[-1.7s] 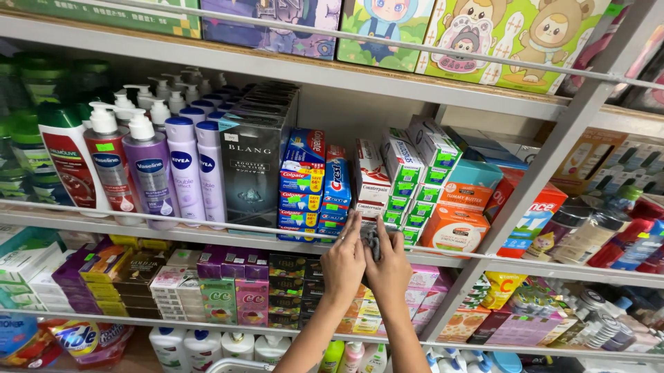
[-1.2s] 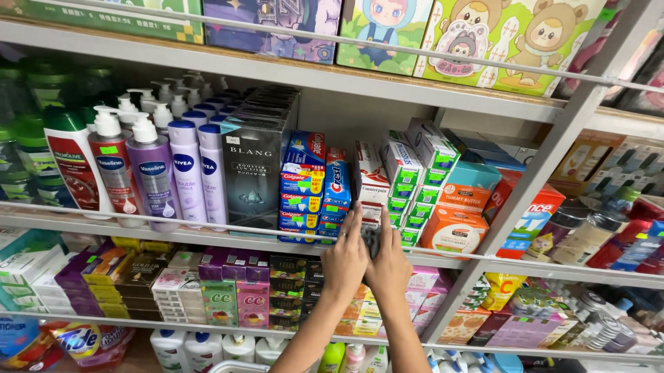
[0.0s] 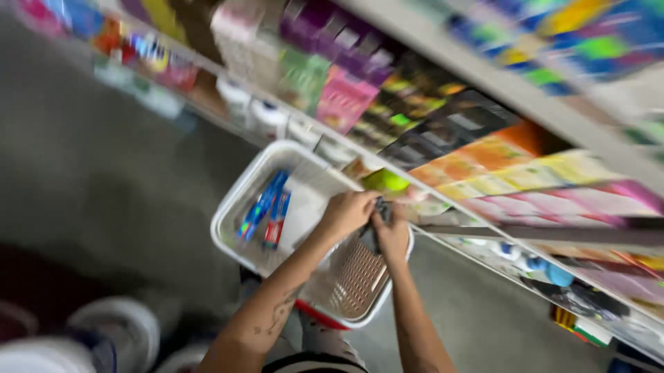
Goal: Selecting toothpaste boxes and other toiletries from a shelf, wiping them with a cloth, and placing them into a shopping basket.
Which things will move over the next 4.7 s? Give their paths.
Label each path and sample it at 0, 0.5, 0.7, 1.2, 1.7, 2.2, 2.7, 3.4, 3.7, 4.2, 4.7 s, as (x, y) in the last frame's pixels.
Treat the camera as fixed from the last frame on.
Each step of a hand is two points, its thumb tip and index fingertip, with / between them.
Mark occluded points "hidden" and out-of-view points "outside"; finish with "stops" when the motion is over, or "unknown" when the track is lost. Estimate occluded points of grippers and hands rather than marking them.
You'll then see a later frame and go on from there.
grey cloth: (376, 223) (339, 243) (332, 232) (340, 239) (369, 246) (475, 201) (482, 213) (441, 252) (512, 221) (511, 227) (483, 249)
white and red Counterpain box: hidden (332, 213) (330, 208) (331, 224) (338, 251) (405, 246) (443, 219) (441, 214) (431, 237) (431, 229) (433, 230)
left hand: (374, 202)/(376, 196) (326, 226)/(317, 228) (318, 221)/(311, 215) (330, 237)/(325, 233) (325, 239)/(334, 234) (405, 220)/(415, 208) (436, 226)/(440, 201) (436, 209)/(445, 201) (443, 218)/(454, 214) (454, 209)/(458, 206) (441, 225)/(446, 240)
right hand: (374, 211)/(388, 200) (350, 228)/(344, 231) (335, 223)/(330, 223) (343, 231)/(340, 233) (381, 238)/(389, 218) (465, 204)/(485, 179) (515, 213)/(495, 189) (455, 245)/(497, 223) (512, 226)/(552, 206) (525, 230)/(556, 204) (494, 240)/(498, 227)

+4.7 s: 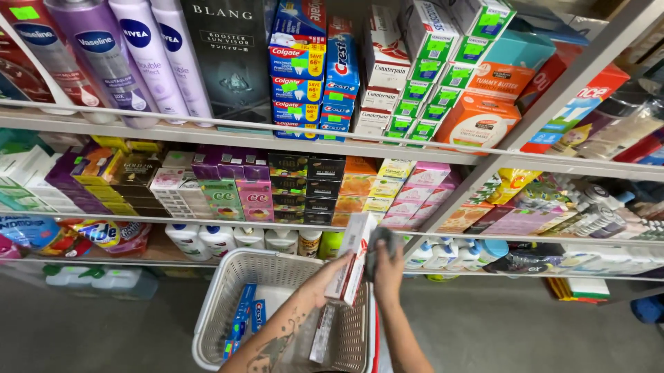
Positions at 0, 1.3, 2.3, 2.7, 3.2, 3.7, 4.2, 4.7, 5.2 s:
grey cloth: (380, 252) (337, 262) (383, 302) (387, 249) (396, 152) (389, 148) (389, 139) stops
white and red Counterpain box: (351, 259) (363, 231) (354, 249) (410, 221) (395, 42) (395, 18) (397, 11) stops
left hand: (349, 251)/(362, 261) (341, 251)/(353, 243) (336, 239)/(366, 242) (386, 269)/(362, 188) (393, 109)/(364, 43) (385, 63)/(367, 28) (385, 49)/(374, 24) (384, 48)/(380, 26) (383, 46)/(380, 28)
right hand: (380, 242)/(382, 234) (329, 279)/(330, 250) (367, 297)/(376, 253) (425, 277)/(432, 256) (404, 117)/(421, 65) (400, 113)/(422, 77) (396, 102)/(417, 62) (397, 99)/(409, 61) (396, 98)/(408, 60)

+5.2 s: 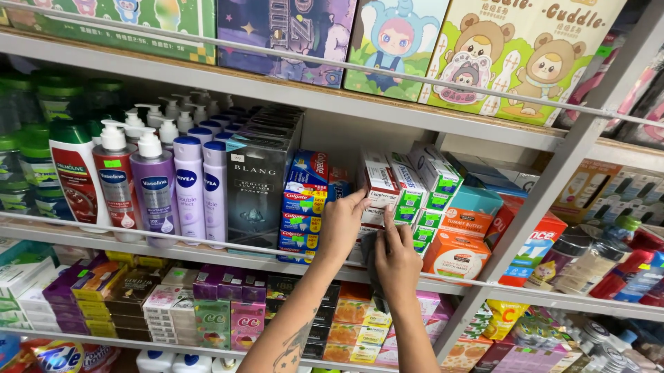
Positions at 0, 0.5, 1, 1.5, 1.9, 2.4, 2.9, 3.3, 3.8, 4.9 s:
grey cloth: (373, 267) (372, 271) (345, 338) outside outside outside outside (289, 361) (304, 347) outside
white and red Counterpain box: outside outside outside outside outside outside (217, 344) (220, 324) (152, 359) outside
left hand: (369, 198)/(367, 186) (369, 198)/(367, 187) (356, 265)/(351, 244) outside outside outside outside outside outside outside/(339, 355)
right hand: (381, 234)/(388, 208) (379, 233)/(387, 207) (352, 300)/(355, 286) outside outside outside outside (291, 366)/(297, 332) (308, 346)/(331, 317) outside

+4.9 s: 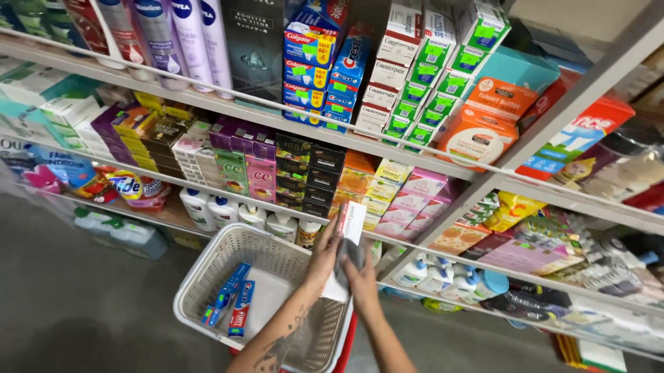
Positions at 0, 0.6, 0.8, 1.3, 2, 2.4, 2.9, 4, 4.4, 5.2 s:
grey cloth: (350, 261) (297, 240) (307, 221) (278, 241) (345, 219) (313, 235) (347, 252) (358, 163) (396, 82) (375, 97)
white and red Counterpain box: (347, 243) (305, 216) (288, 262) (291, 228) (305, 267) (310, 241) (316, 211) (345, 48) (394, 4) outside
left hand: (340, 237)/(340, 218) (306, 223)/(330, 227) (298, 227)/(317, 230) (298, 221)/(314, 226) (318, 268)/(326, 237) (322, 249)/(325, 220) (325, 227)/(313, 203) (343, 95)/(349, 66) (392, 18)/(381, 4) (381, 15)/outside
right hand: (344, 257)/(362, 237) (298, 254)/(309, 224) (314, 213)/(322, 198) (281, 240)/(297, 219) (348, 208)/(348, 209) (318, 223)/(322, 209) (360, 240)/(356, 233) (346, 150)/(380, 103) (393, 70)/(425, 34) (373, 83)/(414, 26)

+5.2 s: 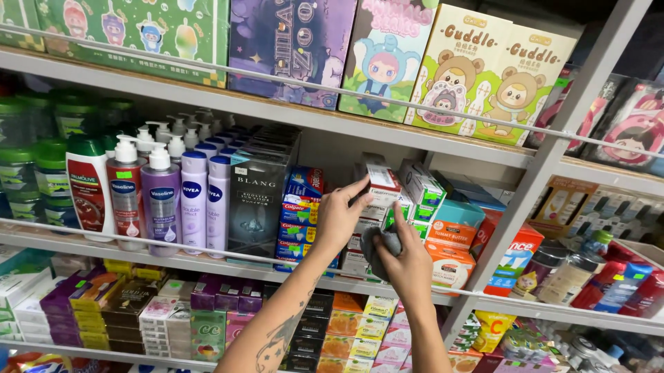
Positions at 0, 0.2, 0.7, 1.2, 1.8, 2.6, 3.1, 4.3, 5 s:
grey cloth: (379, 251) (377, 251) (376, 248) (375, 265) (344, 286) (356, 329) outside outside (334, 279)
blue and red Crest toothpaste box: hidden hidden hidden hidden (336, 217) (334, 254) outside outside outside
left hand: (374, 195)/(366, 176) (372, 195)/(365, 176) (369, 194)/(363, 184) (355, 207)/(353, 194) (333, 254)/(323, 236) (317, 296)/(300, 268) outside outside (365, 337)/(362, 301)
right hand: (375, 240)/(399, 202) (372, 241)/(396, 203) (372, 240)/(389, 202) (375, 248)/(388, 226) (340, 270)/(349, 241) (364, 303)/(355, 303) outside outside outside/(328, 370)

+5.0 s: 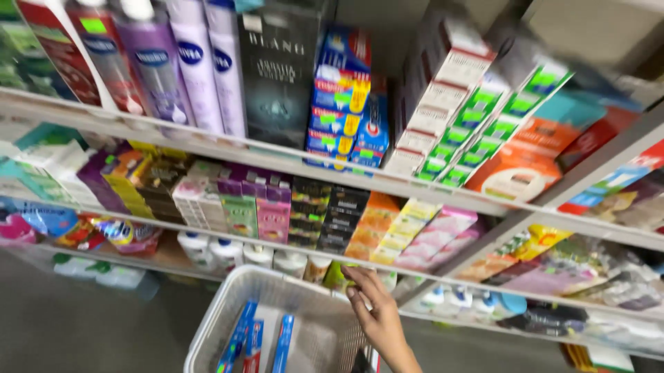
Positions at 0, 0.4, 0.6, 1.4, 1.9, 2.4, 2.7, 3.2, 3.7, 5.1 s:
grey cloth: (362, 363) hidden hidden hidden hidden (314, 372) (314, 372) hidden hidden hidden
blue and red Crest toothpaste box: (373, 122) (373, 122) (361, 119) (361, 184) (320, 348) (288, 350) hidden hidden hidden hidden
blue and red Crest toothpaste box: hidden hidden hidden hidden (366, 161) (366, 161) (366, 161) (366, 161) (370, 144) (374, 146)
left hand: outside/(415, 294) (351, 197)/(350, 170) (347, 163)/(345, 142) (330, 193)/(347, 193) (322, 371)/(319, 358) (303, 360)/(302, 352) (334, 243)/(342, 229) (339, 184)/(362, 178) (358, 195)/(350, 173) (344, 188)/(357, 166)
right hand: (350, 292)/(346, 269) (378, 164)/(380, 143) (366, 157)/(374, 122) (363, 244)/(371, 210) outside/(327, 367) outside (360, 254)/(356, 232) (380, 192)/(380, 161) (379, 195)/(377, 163) (379, 187)/(392, 160)

